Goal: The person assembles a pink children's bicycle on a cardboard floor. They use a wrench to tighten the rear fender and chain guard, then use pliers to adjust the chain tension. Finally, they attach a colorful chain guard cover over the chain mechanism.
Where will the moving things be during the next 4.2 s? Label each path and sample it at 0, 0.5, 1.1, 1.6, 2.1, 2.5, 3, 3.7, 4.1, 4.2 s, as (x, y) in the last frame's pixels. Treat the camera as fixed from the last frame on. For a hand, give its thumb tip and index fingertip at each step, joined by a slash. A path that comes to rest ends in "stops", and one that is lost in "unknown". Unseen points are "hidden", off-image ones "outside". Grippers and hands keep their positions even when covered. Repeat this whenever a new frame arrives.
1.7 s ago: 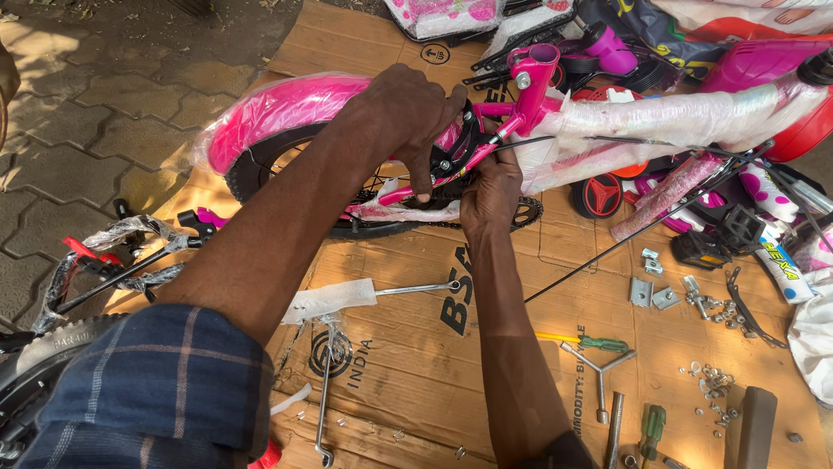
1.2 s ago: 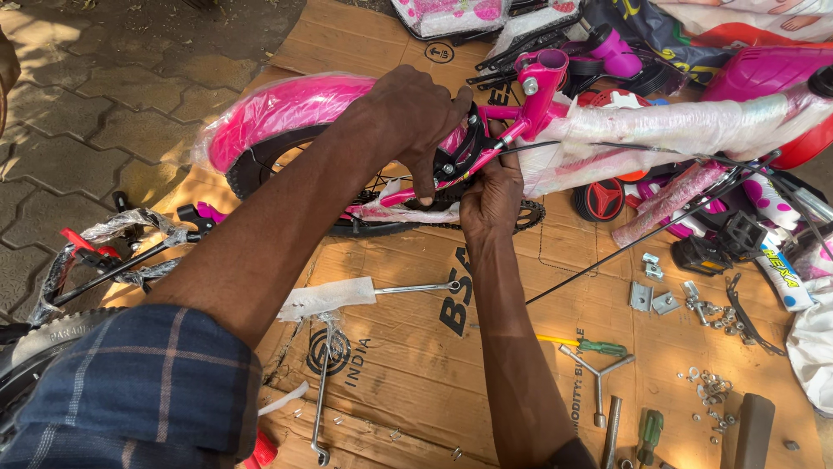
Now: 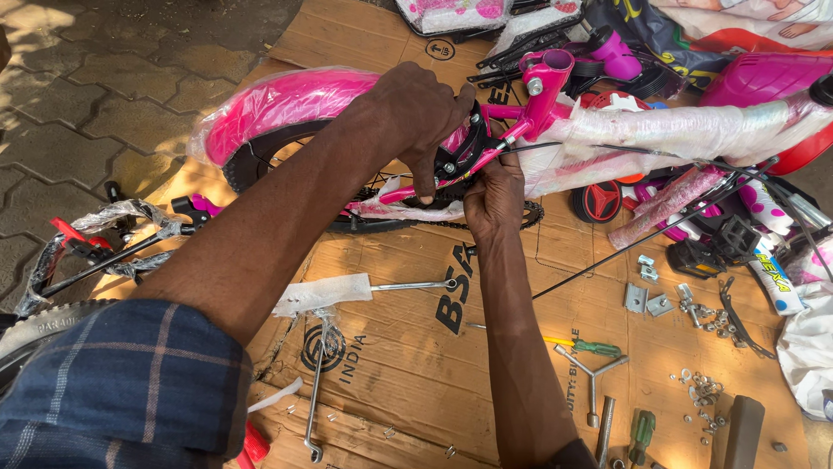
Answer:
left hand: (415, 210)/(458, 83) (416, 215)/(461, 88) (417, 215)/(462, 90) (418, 217)/(460, 94) (419, 215)/(461, 95) (421, 212)/(461, 98) (424, 215)/(460, 105) (447, 176)/(466, 127) (460, 192)/(463, 145) (452, 205)/(461, 145)
right hand: (476, 151)/(490, 123) (480, 157)/(491, 128) (478, 153)/(488, 130) (495, 146)/(493, 136) (478, 163)/(480, 142) (478, 169)/(483, 143) (480, 165)/(484, 142) (480, 164)/(486, 143) stops

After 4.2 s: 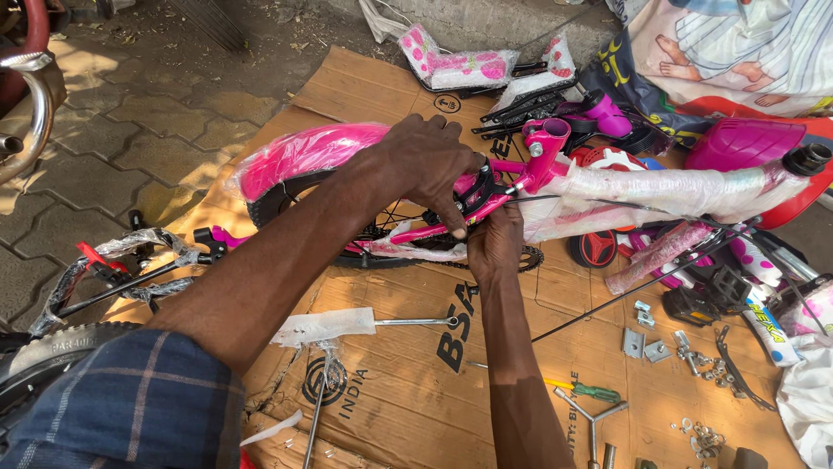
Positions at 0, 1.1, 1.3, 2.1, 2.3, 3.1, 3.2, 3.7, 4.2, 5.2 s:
left hand: (455, 240)/(467, 177) (450, 244)/(463, 181) (449, 244)/(463, 181) (451, 241)/(463, 180) (450, 242)/(464, 182) (428, 218)/(446, 171) (423, 209)/(436, 174) (442, 207)/(466, 181) (451, 221)/(466, 188) (437, 226)/(459, 170)
right hand: (487, 199)/(494, 185) (484, 200)/(489, 184) (480, 203)/(490, 186) (480, 198)/(487, 182) (484, 195)/(488, 181) (482, 207)/(488, 191) (484, 207)/(489, 196) (478, 203)/(487, 187) (480, 210)/(492, 194) (426, 325)/(425, 308)

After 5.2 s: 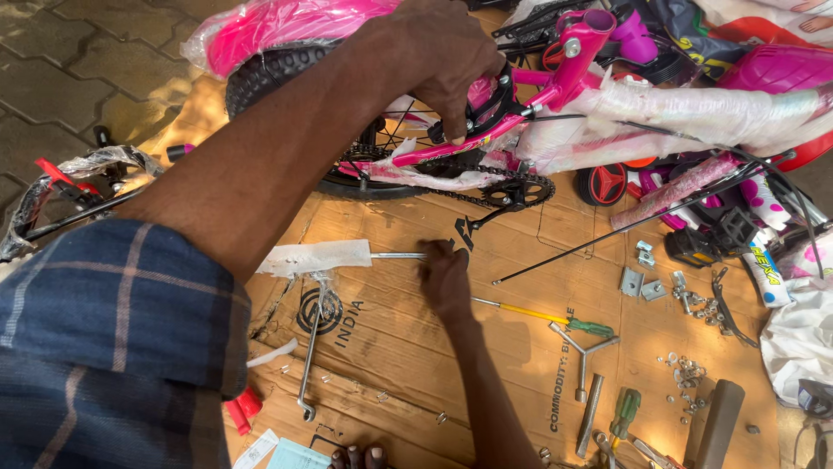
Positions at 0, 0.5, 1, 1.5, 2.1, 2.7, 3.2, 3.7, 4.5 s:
silver ring wrench: (411, 255) (467, 238) (505, 193) (537, 177) (503, 187) (514, 198) (492, 198) (488, 194) (476, 194)
white plastic wrapper strip: (312, 257) (370, 221) (374, 230) stops
right hand: (425, 263)/(425, 245) (445, 253)/(446, 249) (490, 208)/(472, 221) (513, 190)/(511, 173) (488, 183)/(484, 163) (496, 157)/(498, 137) (479, 171)/(485, 143) (479, 156)/(483, 137) (468, 163)/(488, 136)

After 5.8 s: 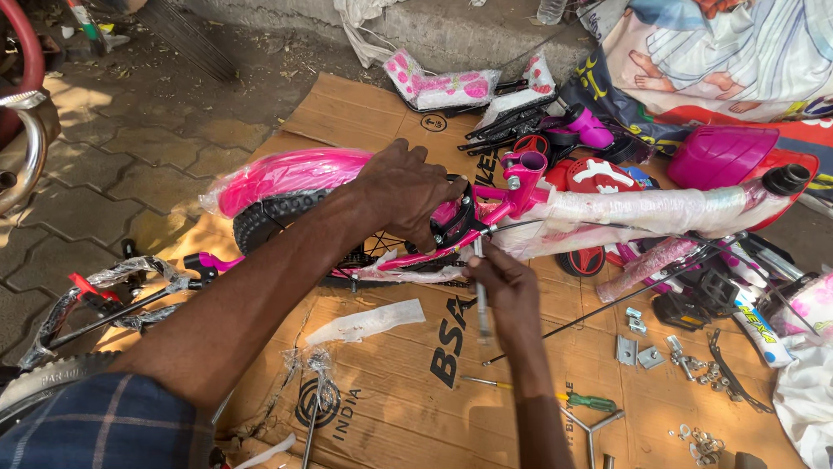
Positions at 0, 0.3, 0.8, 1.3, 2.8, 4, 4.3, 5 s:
silver ring wrench: (482, 289) (464, 288) (452, 293) (461, 291) (482, 291) (450, 295) (511, 275) (436, 287)
right hand: (471, 262)/(473, 241) (463, 253)/(473, 239) (451, 263)/(460, 241) (457, 278)/(469, 239) (472, 277)/(478, 246) (451, 266)/(464, 239) (500, 263)/(490, 239) (438, 270)/(461, 241)

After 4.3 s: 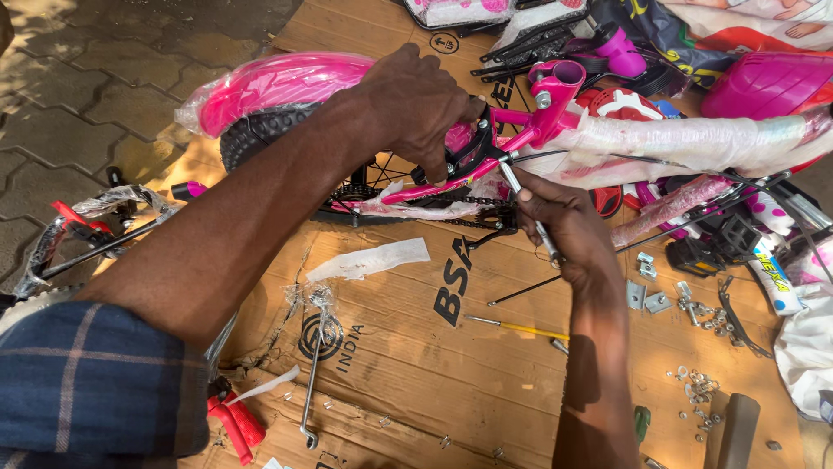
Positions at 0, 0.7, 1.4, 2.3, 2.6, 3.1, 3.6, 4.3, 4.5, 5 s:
pink children's bicycle: (508, 155) (508, 152) (509, 152) (509, 143) (511, 137) stops
silver ring wrench: (531, 212) (447, 223) (542, 209) (487, 238) (548, 146) (527, 131) (448, 228) (411, 224) (393, 214) (400, 219)
left hand: (432, 194)/(462, 122) (429, 188)/(462, 118) (439, 188)/(470, 106) (440, 193)/(464, 90) (432, 182)/(467, 83) (413, 141)/(410, 159) (431, 141)/(444, 154) (435, 144)/(444, 159) (430, 143)/(440, 161) (438, 151)/(432, 167)
right hand: (520, 198)/(509, 171) (450, 204)/(476, 172) (533, 196)/(516, 177) (486, 228)/(478, 232) (514, 126)/(534, 119) (504, 115)/(497, 126) (450, 217)/(432, 223) (431, 198)/(408, 204) (423, 195)/(400, 205) (423, 190)/(399, 202)

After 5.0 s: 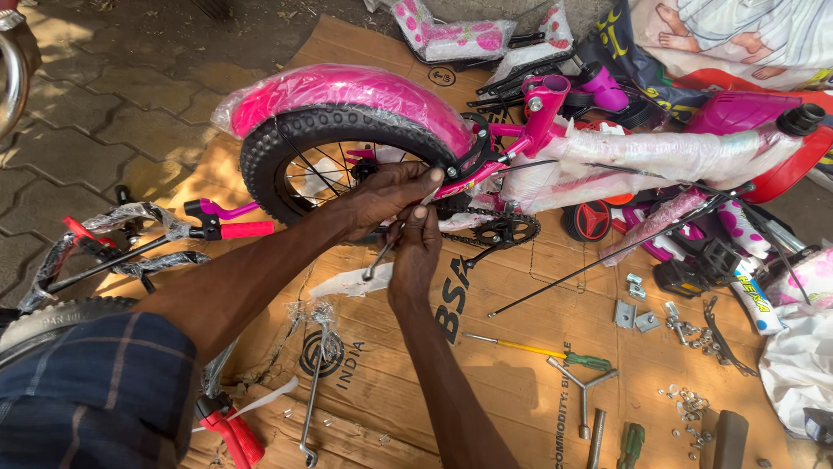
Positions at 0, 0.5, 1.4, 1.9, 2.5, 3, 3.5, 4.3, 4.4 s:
silver ring wrench: (401, 232) (477, 200) (418, 235) (451, 229) (446, 232) (438, 233) (455, 234) (413, 232) (416, 247)
left hand: (436, 171)/(430, 186) (440, 169)/(445, 177) (427, 164)/(431, 185) (426, 161)/(434, 184) (423, 164)/(438, 191) (423, 166)/(435, 195) (421, 160)/(436, 190) (421, 167)/(427, 196) (424, 165)/(436, 185)
right hand: (422, 206)/(400, 217) (462, 185)/(471, 194) (430, 213)/(417, 219) (441, 207)/(438, 210) (438, 210)/(433, 211) (434, 208)/(424, 214) (445, 213)/(441, 213) (426, 219)/(410, 224) (419, 232)/(408, 237)

